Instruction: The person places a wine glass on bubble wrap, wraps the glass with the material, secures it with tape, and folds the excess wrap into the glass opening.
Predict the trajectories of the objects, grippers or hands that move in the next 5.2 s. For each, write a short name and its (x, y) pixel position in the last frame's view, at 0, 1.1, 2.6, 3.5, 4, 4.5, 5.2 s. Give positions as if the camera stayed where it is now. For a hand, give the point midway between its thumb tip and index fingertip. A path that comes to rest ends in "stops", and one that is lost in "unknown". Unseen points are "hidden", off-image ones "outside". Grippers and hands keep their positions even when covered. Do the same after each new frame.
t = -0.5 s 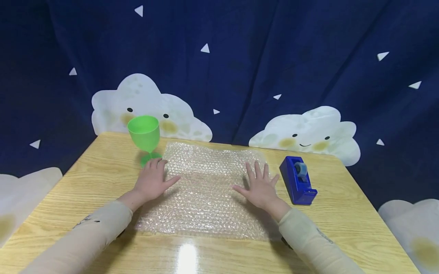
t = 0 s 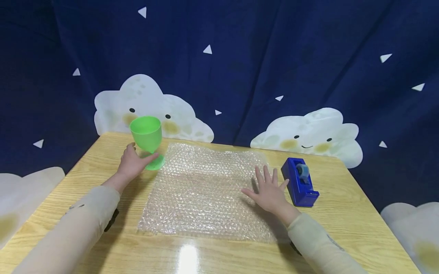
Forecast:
green plastic wine glass: (148, 142) (144, 134) (239, 170) (255, 190) (254, 190) (252, 190) (249, 191)
left hand: (149, 148) (144, 126) (237, 156) (257, 177) (251, 177) (245, 176) (242, 170)
right hand: (251, 177) (274, 195) (278, 206) (277, 204) (275, 202) (273, 198) (263, 179)

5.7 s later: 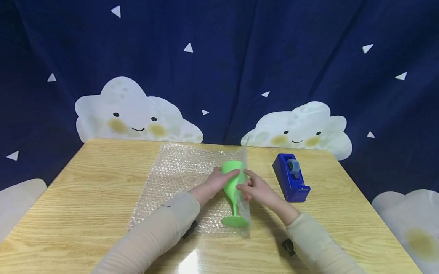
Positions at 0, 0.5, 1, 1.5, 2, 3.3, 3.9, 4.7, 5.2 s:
green plastic wine glass: (233, 190) (231, 190) (230, 190) (229, 189) (226, 189) (224, 190) stops
left hand: (233, 170) (230, 171) (229, 172) (225, 171) (223, 172) (220, 174) (219, 175) (218, 172) (210, 165)
right hand: (243, 177) (241, 178) (238, 178) (253, 175) (246, 174) (235, 176) (230, 175) stops

